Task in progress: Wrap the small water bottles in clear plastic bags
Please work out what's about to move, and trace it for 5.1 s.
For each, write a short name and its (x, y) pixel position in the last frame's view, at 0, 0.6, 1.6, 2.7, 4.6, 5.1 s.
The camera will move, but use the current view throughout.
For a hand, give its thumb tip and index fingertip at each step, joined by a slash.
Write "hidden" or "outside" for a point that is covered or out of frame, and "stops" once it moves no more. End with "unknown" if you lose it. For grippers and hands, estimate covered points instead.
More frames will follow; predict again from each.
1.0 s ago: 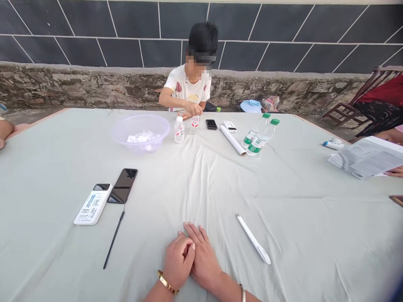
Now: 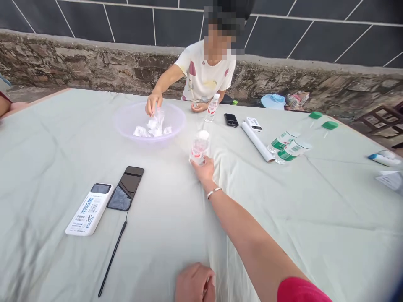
small water bottle with red label: (200, 148) outside outside outside hidden outside
clear plastic wrap: (199, 150) outside outside outside hidden outside
white pen-shaped cutter: (286, 280) (286, 280) (286, 280) (286, 280) (286, 280) (234, 276)
left hand: (206, 279)/(213, 284) (185, 298)/(183, 288) outside/(180, 275) outside/(180, 275) unknown
right hand: (191, 160)/(200, 158) outside outside outside (249, 286)/(249, 277) (236, 269)/(225, 254)

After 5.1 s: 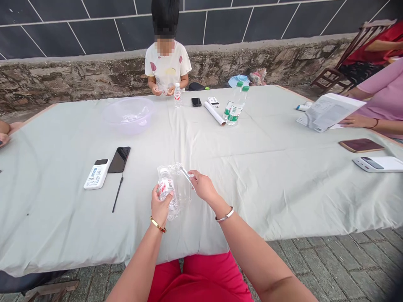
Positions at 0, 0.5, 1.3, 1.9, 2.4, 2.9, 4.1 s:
small water bottle with red label: (167, 190) (167, 190) (166, 194) (165, 192) (151, 193) (156, 197) (199, 153)
clear plastic wrap: (174, 194) (176, 197) (175, 198) (177, 196) (174, 197) (177, 194) (145, 178)
white pen-shaped cutter: (190, 179) (215, 176) (218, 180) stops
left hand: (171, 191)/(158, 184) (171, 192)/(159, 186) (164, 194)/(161, 188) (162, 194)/(156, 187) (151, 189)/(148, 187) (149, 196)/(150, 197) (146, 199)/(148, 193)
right hand: (193, 178)/(188, 174) (219, 178)/(214, 178) (187, 185)/(187, 192) (193, 184)/(193, 191) (201, 190)/(201, 176) (152, 206)/(157, 199) (194, 161)/(202, 153)

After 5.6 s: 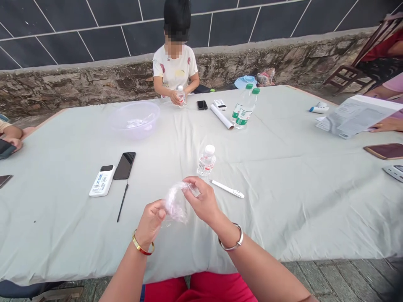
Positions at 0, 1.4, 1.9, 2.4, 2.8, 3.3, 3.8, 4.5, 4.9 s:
small water bottle with red label: (207, 162) (201, 118) (198, 117) stops
clear plastic wrap: (177, 201) (182, 200) (182, 201) (144, 124) (142, 116) hidden hidden hidden hidden
right hand: (184, 191)/(180, 184) (196, 125)/(201, 124) (196, 128)/(204, 126) (197, 190)/(191, 184) (196, 188)/(189, 188) (194, 190)/(189, 190) (194, 188)/(190, 188) stops

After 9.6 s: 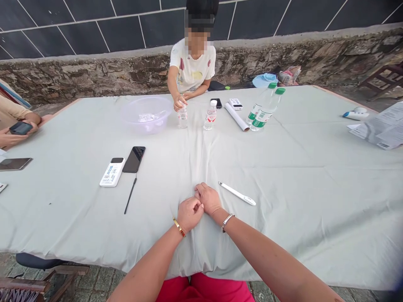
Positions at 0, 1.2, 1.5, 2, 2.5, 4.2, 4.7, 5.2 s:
white pen-shaped cutter: (237, 194) (237, 194) (237, 194) hidden hidden (211, 179) (229, 232) (231, 184)
left hand: (200, 205)/(199, 211) (202, 206)/(200, 210) (202, 206)/(201, 211) (209, 216)/(208, 216) unknown
right hand: (200, 191)/(196, 191) (201, 192)/(197, 192) (201, 191)/(196, 192) (184, 129)/(195, 125) (182, 132)/(190, 128) (214, 181)/(211, 180) (236, 230)/(229, 226) (233, 188)/(232, 182)

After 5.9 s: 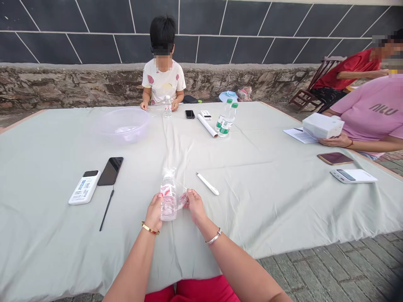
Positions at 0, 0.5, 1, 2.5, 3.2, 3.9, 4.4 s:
small water bottle with red label: (168, 197) (164, 198) (165, 199) (152, 198) (152, 199) (164, 192) (190, 156)
clear plastic wrap: (174, 198) (173, 199) (175, 201) (165, 204) (173, 201) (173, 201) (153, 195)
left hand: (163, 192)/(165, 193) (162, 195)/(164, 193) (170, 196)/(165, 193) (151, 199)/(145, 191) (146, 197)/(147, 194) (141, 202)/(139, 199) (139, 209)/(140, 209)
right hand: (188, 188)/(186, 196) (191, 189)/(188, 195) (195, 195)/(197, 202) (180, 197)/(171, 188) (169, 195)/(169, 188) (159, 199)/(164, 189) (182, 165)/(191, 155)

